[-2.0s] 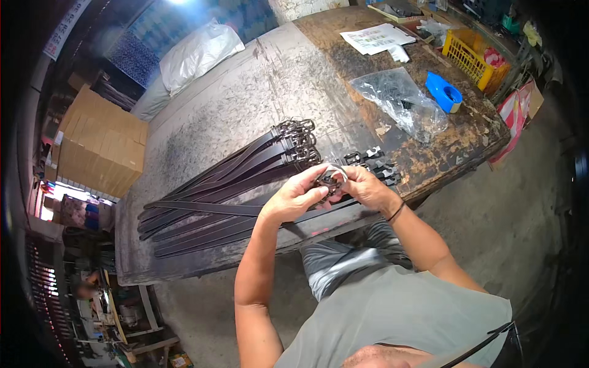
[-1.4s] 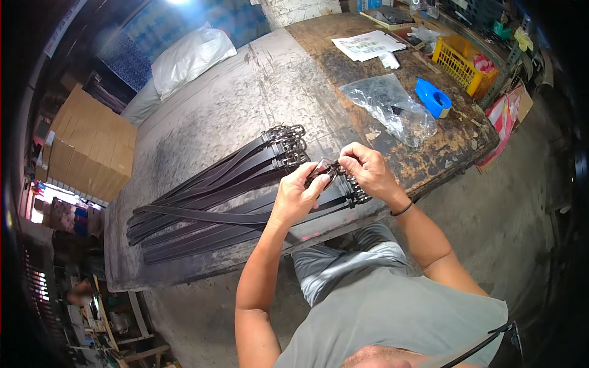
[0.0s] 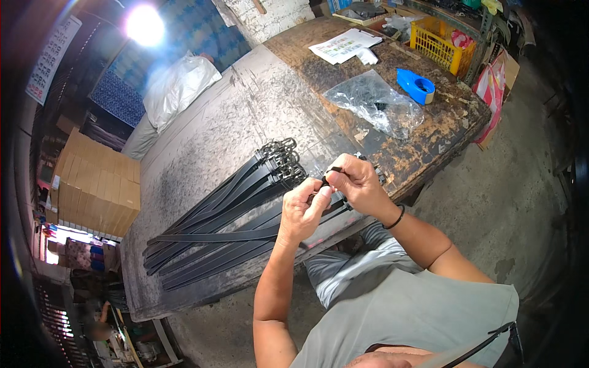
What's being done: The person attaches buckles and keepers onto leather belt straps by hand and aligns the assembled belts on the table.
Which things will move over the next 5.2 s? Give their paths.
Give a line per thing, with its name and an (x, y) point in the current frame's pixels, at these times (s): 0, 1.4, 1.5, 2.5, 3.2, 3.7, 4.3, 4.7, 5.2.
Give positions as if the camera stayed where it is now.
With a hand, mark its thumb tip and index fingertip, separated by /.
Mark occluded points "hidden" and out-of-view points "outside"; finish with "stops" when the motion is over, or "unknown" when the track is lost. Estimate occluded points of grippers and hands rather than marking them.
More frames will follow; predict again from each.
black leather belt with metal buckle: (241, 236) (287, 212) (286, 212) hidden hidden hidden hidden hidden hidden
black leather belt with metal buckle: hidden hidden hidden (219, 221) (219, 227) (221, 233) (224, 238) stops
black plastic hang tag: (333, 172) (393, 131) (395, 131) hidden hidden hidden hidden hidden hidden
black plastic hang tag: hidden hidden hidden hidden (389, 105) (355, 161) (314, 196) (319, 184) (317, 187)
left hand: (326, 189)/(328, 192) (298, 221)/(281, 205) (294, 225)/(276, 208) (290, 193)/(276, 182) (304, 196)/(281, 181) (298, 203)/(293, 187) (301, 193)/(310, 199) (312, 198)/(313, 186) (311, 195)/(313, 180)
right hand: (329, 175)/(331, 180) (387, 122)/(389, 124) (391, 121)/(393, 124) (402, 119)/(396, 116) (394, 110)/(397, 107) (359, 163)/(358, 157) (310, 208)/(308, 191) (326, 174)/(327, 175) (320, 199)/(326, 191)

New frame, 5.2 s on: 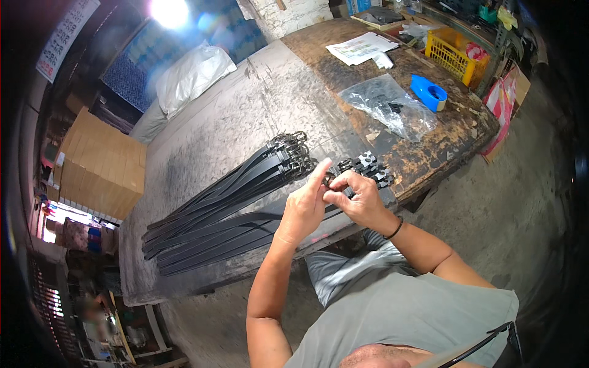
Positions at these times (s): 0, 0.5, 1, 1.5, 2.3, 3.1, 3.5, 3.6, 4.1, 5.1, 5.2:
black leather belt with metal buckle: (237, 221) (245, 218) (244, 219) (246, 226) (251, 225) hidden hidden hidden hidden hidden hidden
black leather belt with metal buckle: hidden hidden hidden hidden hidden hidden (214, 192) (212, 192) (239, 204) (252, 218) (250, 218)
black plastic hang tag: (329, 180) (340, 172) (339, 177) (346, 158) (402, 146) hidden hidden hidden hidden hidden hidden
black plastic hang tag: hidden hidden hidden hidden hidden hidden (397, 106) (402, 109) (388, 132) (345, 166) (340, 173)
left hand: (323, 188)/(326, 173) (335, 195)/(328, 191) (332, 190)/(327, 193) (325, 179)/(321, 185) (302, 217)/(285, 204) (279, 180)/(272, 173) (291, 166)/(277, 153) (291, 167)/(276, 154) (305, 177)/(304, 170) (336, 176)/(336, 169) (337, 177)/(337, 167)
right hand: (332, 191)/(337, 185) (337, 171)/(338, 177) (334, 180)/(338, 180) (354, 151)/(353, 155) (406, 130)/(408, 134) (403, 110)/(402, 107) (399, 111)/(402, 110) (405, 114)/(407, 112) (399, 136)/(396, 132) (352, 164)/(356, 163) (344, 177)/(351, 170)

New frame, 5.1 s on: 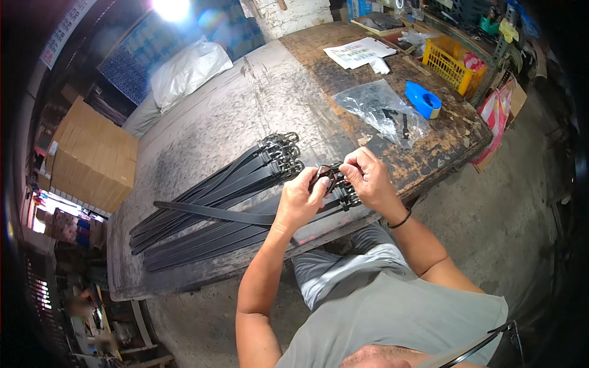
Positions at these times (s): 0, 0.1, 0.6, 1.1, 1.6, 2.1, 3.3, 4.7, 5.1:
black leather belt with metal buckle: (239, 217) (238, 217) (245, 214) (250, 214) (250, 210) (243, 213) hidden hidden hidden
black plastic hang tag: (335, 169) (329, 176) (334, 179) (346, 166) (354, 156) (342, 155) hidden hidden hidden
black plastic hang tag: hidden hidden hidden hidden hidden hidden hidden (344, 151) (332, 157)
left hand: (325, 179)/(326, 172) (327, 179)/(327, 169) (332, 201)/(328, 191) (338, 186)/(335, 183) (330, 183)/(324, 184) (325, 178)/(319, 179) (234, 226)/(223, 215) (320, 196)/(307, 175) (326, 195)/(315, 174)
right hand: (342, 168)/(346, 166) (334, 180)/(341, 173) (344, 161)/(335, 178) (342, 169)/(344, 175) (359, 147)/(357, 150) (343, 158)/(343, 153) (403, 134)/(404, 133) (341, 162)/(338, 172) (331, 167)/(332, 174)

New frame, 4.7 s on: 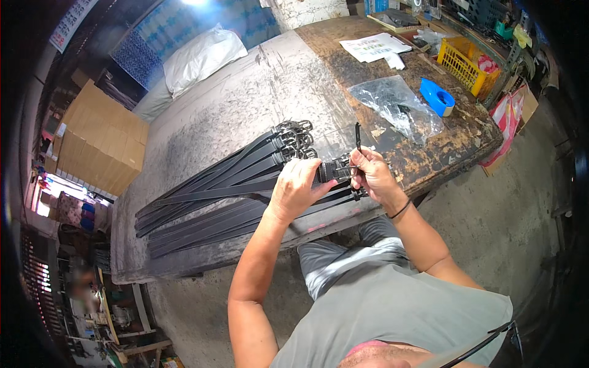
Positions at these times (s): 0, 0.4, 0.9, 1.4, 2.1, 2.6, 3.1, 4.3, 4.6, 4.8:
black leather belt with metal buckle: (237, 190) (239, 189) (228, 191) (236, 190) (243, 187) (253, 185) (254, 195) hidden hidden hidden
black plastic hang tag: (358, 141) (346, 145) (332, 177) (341, 157) (362, 182) (357, 162) (369, 141) hidden hidden hidden
left hand: (332, 183)/(320, 162) (339, 182)/(329, 161) (320, 185)/(335, 171) (334, 169)/(333, 163) (357, 192)/(355, 180) (351, 176)/(348, 176) (340, 164)/(335, 166) (283, 175)/(269, 162) (284, 160)/(268, 147) (282, 161)/(268, 150)
right hand: (354, 151)/(351, 161) (345, 155)/(345, 163) (332, 181)/(325, 183) (349, 152)/(349, 149) (367, 162)/(362, 168) (357, 161)/(357, 166) (375, 134)/(372, 135) (413, 130)/(411, 129) (410, 107)/(413, 105) (400, 113)/(408, 110)

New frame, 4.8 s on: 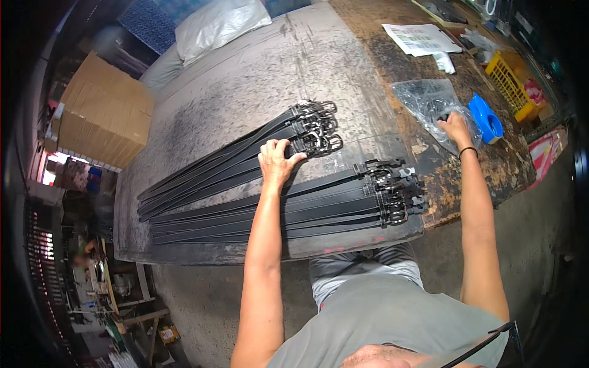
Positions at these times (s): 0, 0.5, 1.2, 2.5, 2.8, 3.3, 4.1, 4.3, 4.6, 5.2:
black leather belt with metal buckle: (224, 182) (229, 208) (254, 322) outside outside (255, 360) outside outside outside (271, 347)
black plastic hang tag: (444, 118) (449, 113) (402, 183) (365, 195) (378, 189) (374, 194) (392, 201) (387, 204) (397, 184) (398, 165)
left hand: (303, 157)/(287, 143) (326, 176)/(318, 158) (338, 210)/(330, 189) (361, 200)/(362, 196) (364, 197)/(364, 188) (360, 199)/(371, 180) (378, 219)/(372, 216) (376, 214)/(369, 214) (367, 214)/(358, 195) (360, 199)/(348, 177)
right hand: (440, 123)/(449, 121) (458, 116)/(452, 111) (408, 187)/(405, 181) (383, 193)/(381, 181) (384, 190)/(388, 185) (373, 206)/(379, 201) (388, 202)/(385, 208) (383, 206)/(384, 206) (412, 174)/(404, 175) (417, 153)/(412, 159)

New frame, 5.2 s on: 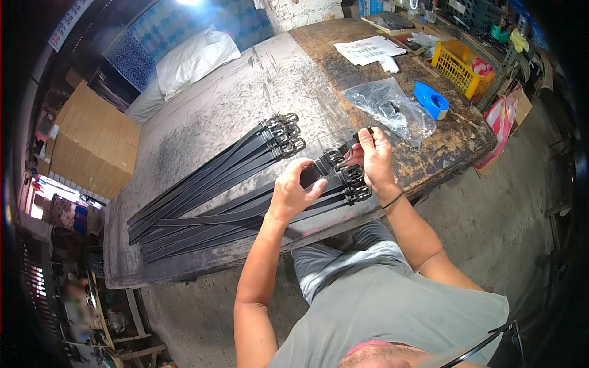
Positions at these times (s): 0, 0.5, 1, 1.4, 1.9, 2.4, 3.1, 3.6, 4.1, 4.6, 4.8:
black leather belt with metal buckle: (239, 216) (249, 210) (251, 204) (246, 197) (226, 209) hidden hidden hidden hidden hidden hidden
black leather belt with metal buckle: hidden hidden hidden hidden hidden (204, 180) (227, 191) (226, 195) (225, 196) (237, 191) (238, 189)
black plastic hang tag: (350, 144) (360, 144) (366, 150) hidden hidden hidden hidden hidden hidden hidden hidden
black plastic hang tag: hidden hidden hidden hidden hidden (414, 114) (338, 164) (337, 160) (338, 163) (341, 166) (348, 151)
left hand: (323, 179)/(310, 161) (331, 177)/(321, 157) (323, 179)/(313, 161) (347, 177)/(336, 159) (320, 179)/(307, 164) (281, 145)/(266, 135) (328, 163)/(332, 157) (331, 169)/(335, 164) (332, 168)/(333, 157) (343, 188)/(336, 177) (336, 173)/(330, 168)
right hand: (362, 130)/(360, 138) (369, 133)/(366, 138) (382, 132)/(377, 134) (415, 121)/(413, 118) (404, 113)/(402, 110) (422, 115)/(422, 114) (339, 167)/(337, 153) (343, 163)/(345, 157) (344, 164)/(345, 162) (349, 149)/(341, 163) (345, 149)/(342, 156)

